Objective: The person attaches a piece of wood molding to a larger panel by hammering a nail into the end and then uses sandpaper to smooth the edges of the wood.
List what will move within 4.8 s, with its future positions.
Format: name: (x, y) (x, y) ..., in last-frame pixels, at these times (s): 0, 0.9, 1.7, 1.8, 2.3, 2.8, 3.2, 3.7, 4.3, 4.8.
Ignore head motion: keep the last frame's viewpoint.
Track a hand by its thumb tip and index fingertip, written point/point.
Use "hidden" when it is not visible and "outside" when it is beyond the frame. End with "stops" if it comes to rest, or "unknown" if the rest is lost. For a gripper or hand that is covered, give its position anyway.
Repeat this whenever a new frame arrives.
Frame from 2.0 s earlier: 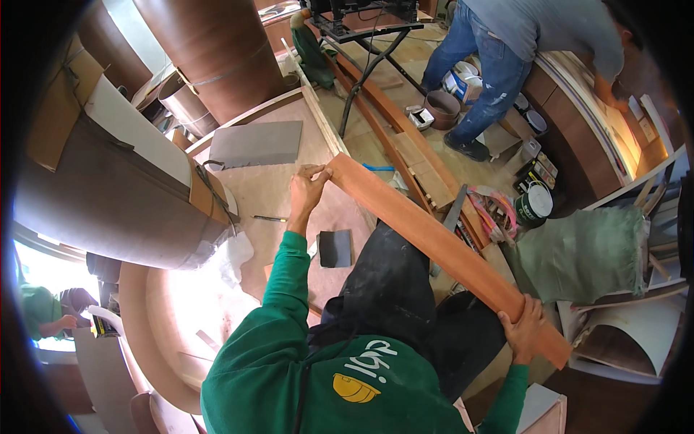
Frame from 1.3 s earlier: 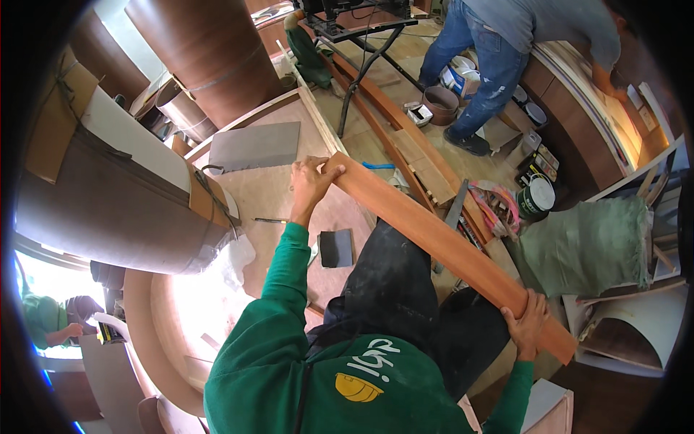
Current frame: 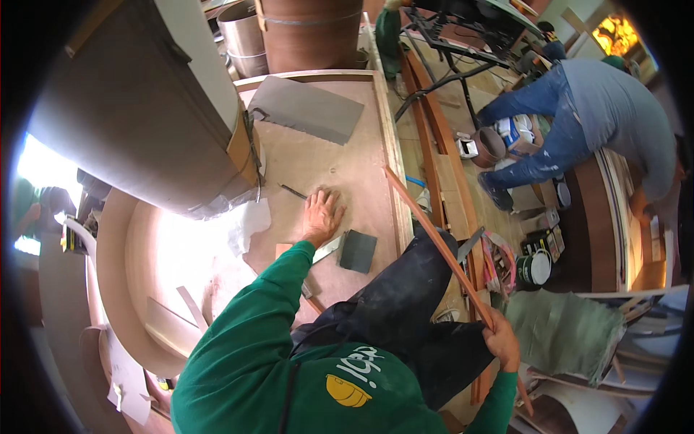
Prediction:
long reddish-brown wood molding strip: (455, 267) (442, 264) (445, 266) (446, 265) (458, 260) (449, 248) (440, 249) (439, 249) (439, 250) (417, 230)
left hand: (343, 207)/(336, 193) (341, 210)/(335, 194) (340, 211)/(333, 195) (339, 211)/(333, 196) (362, 181)/(364, 168) (393, 176)/(401, 173) (392, 189)/(402, 183) (393, 190)/(403, 183) (394, 191)/(404, 184) (379, 197)/(393, 197)
right hand: (487, 331)/(485, 305) (485, 327)/(480, 300) (485, 327)/(481, 302) (486, 326)/(481, 302) (495, 327)/(485, 310) (460, 265)/(464, 235) (451, 258)/(445, 229) (451, 257)/(444, 228) (451, 259)/(445, 229) (405, 210)/(402, 185)

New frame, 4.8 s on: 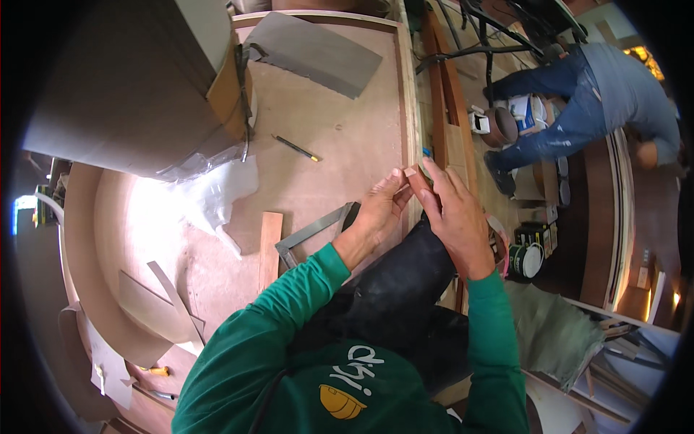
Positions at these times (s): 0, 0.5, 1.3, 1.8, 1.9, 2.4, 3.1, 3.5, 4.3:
long reddish-brown wood molding strip: (436, 215) (424, 200) (450, 225) (518, 271) (517, 271) (534, 274) (549, 302) (547, 301) (554, 358)
left hand: (394, 167)/(409, 169) (396, 168)/(411, 169) (410, 179)/(416, 175) (466, 271)/(490, 201) (482, 269)/(501, 206) (501, 233)/(523, 173) (536, 269)/(554, 190) (504, 250)/(554, 195) (480, 203)/(535, 235)
right hand: (429, 192)/(430, 161) (422, 186)/(423, 164) (453, 195)/(455, 167) (526, 216)/(532, 177) (526, 213)/(530, 176) (543, 211)/(554, 179) (573, 244)/(593, 212) (575, 252)/(605, 222) (562, 295)/(608, 281)

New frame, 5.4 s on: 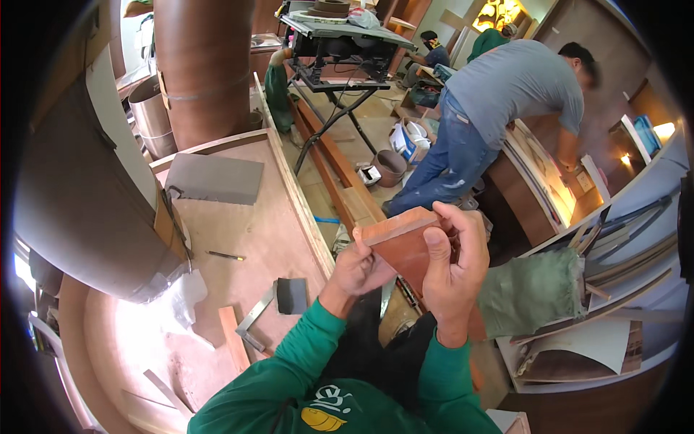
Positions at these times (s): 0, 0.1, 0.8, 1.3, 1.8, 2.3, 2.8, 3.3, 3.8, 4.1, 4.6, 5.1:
long reddish-brown wood molding strip: (418, 266) (403, 256) (384, 289) (381, 299) (379, 303) (376, 302) (381, 301) stops
left hand: (351, 232)/(411, 209) (345, 225)/(398, 207) (293, 252)/(305, 237) (301, 276)/(307, 250) (303, 301)/(315, 264) (304, 298)/(315, 263) (300, 286)/(316, 259) (304, 288)/(318, 258) (304, 290)/(317, 260) (303, 285)/(312, 259) (317, 266)/(315, 253) (314, 265)/(319, 254)
right hand: (427, 224)/(438, 203) (409, 231)/(422, 210) (316, 272)/(327, 252) (306, 290)/(315, 270) (312, 301)/(323, 268) (312, 299)/(322, 266) (314, 294)/(325, 262) (314, 293)/(326, 262) (313, 294)/(324, 265) (310, 293)/(322, 264) (317, 288)/(330, 262) (319, 290)/(333, 266)

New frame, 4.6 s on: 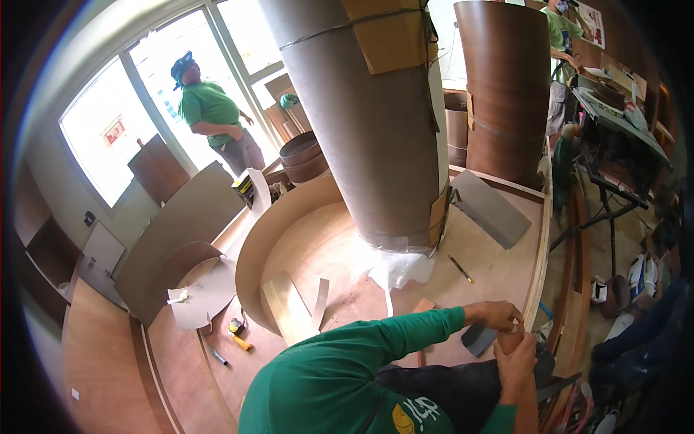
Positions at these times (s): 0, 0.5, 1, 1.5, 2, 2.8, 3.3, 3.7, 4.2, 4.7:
long reddish-brown wood molding strip: (525, 396) (525, 400) (525, 402) (526, 404) (525, 404) (526, 406) (519, 423) (523, 432) (516, 424) (532, 421)
left hand: (512, 331)/(519, 322) (512, 329)/(520, 325) (511, 329)/(519, 325) (513, 330)/(520, 324) (512, 331)/(520, 325) (501, 336)/(510, 318) (491, 330)/(495, 316) (458, 339)/(462, 324) (459, 346)/(462, 331) (493, 312)/(495, 298)
right hand: (498, 347)/(524, 335) (498, 349)/(523, 340) (499, 350)/(523, 340) (499, 350)/(524, 341) (499, 350)/(524, 340) (498, 346)/(525, 337) (492, 346)/(518, 336) (496, 385)/(529, 360) outside/(534, 426) outside/(547, 409)

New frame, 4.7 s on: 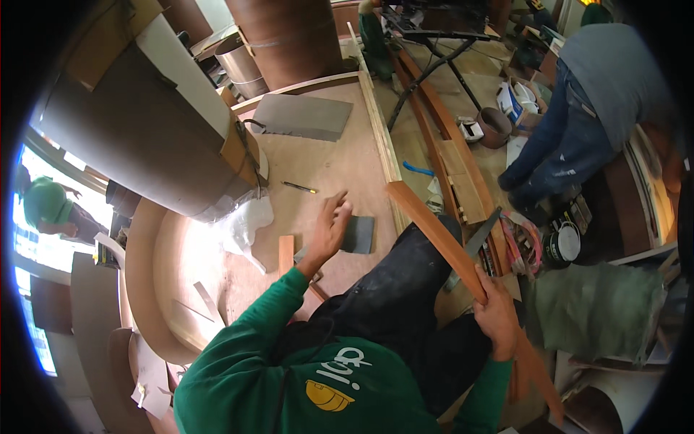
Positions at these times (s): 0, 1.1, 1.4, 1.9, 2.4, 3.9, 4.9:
long reddish-brown wood molding strip: (476, 284) (482, 287) (479, 286) (485, 298) (478, 245) (493, 263) (493, 268)
left hand: (352, 208)/(346, 192) (398, 191)/(392, 179) (394, 188)/(392, 181) (405, 194)/(401, 186) (378, 124)/(362, 105) (438, 166)/(454, 163) (434, 166)/(450, 163)
right hand: (480, 301)/(482, 265) (478, 297)/(477, 265) (477, 296)/(477, 265) (482, 308)/(482, 275) (478, 274)/(481, 239) (485, 272)/(493, 252) (481, 269)/(490, 247)

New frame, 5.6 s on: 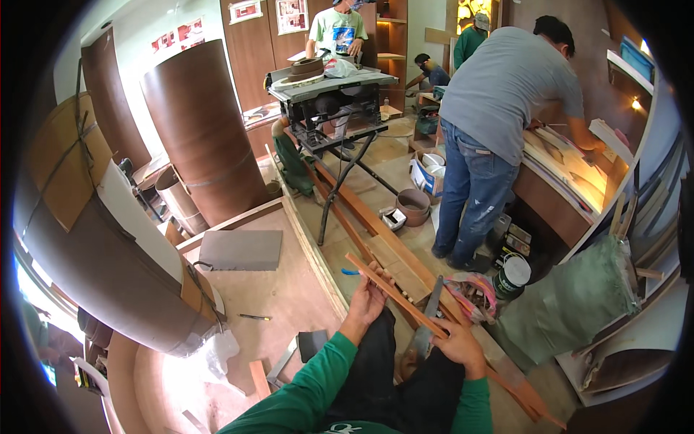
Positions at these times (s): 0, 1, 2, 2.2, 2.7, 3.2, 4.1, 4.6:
long reddish-brown wood molding strip: (442, 334) (431, 296) (436, 302) (442, 309) (435, 309) (434, 305) (449, 325) (476, 363)
left hand: (360, 272)/(374, 265) (381, 280)/(410, 272) (411, 289)/(431, 284) (407, 290)/(427, 284) (406, 290)/(425, 291) (405, 288)/(424, 288) (500, 356)/(532, 242) (545, 417)/(597, 208)
right hand: (431, 340)/(432, 319) (444, 317)/(449, 299) (440, 316)/(448, 295) (443, 317)/(446, 301) (442, 320)/(450, 300) (441, 318)/(452, 297) unknown

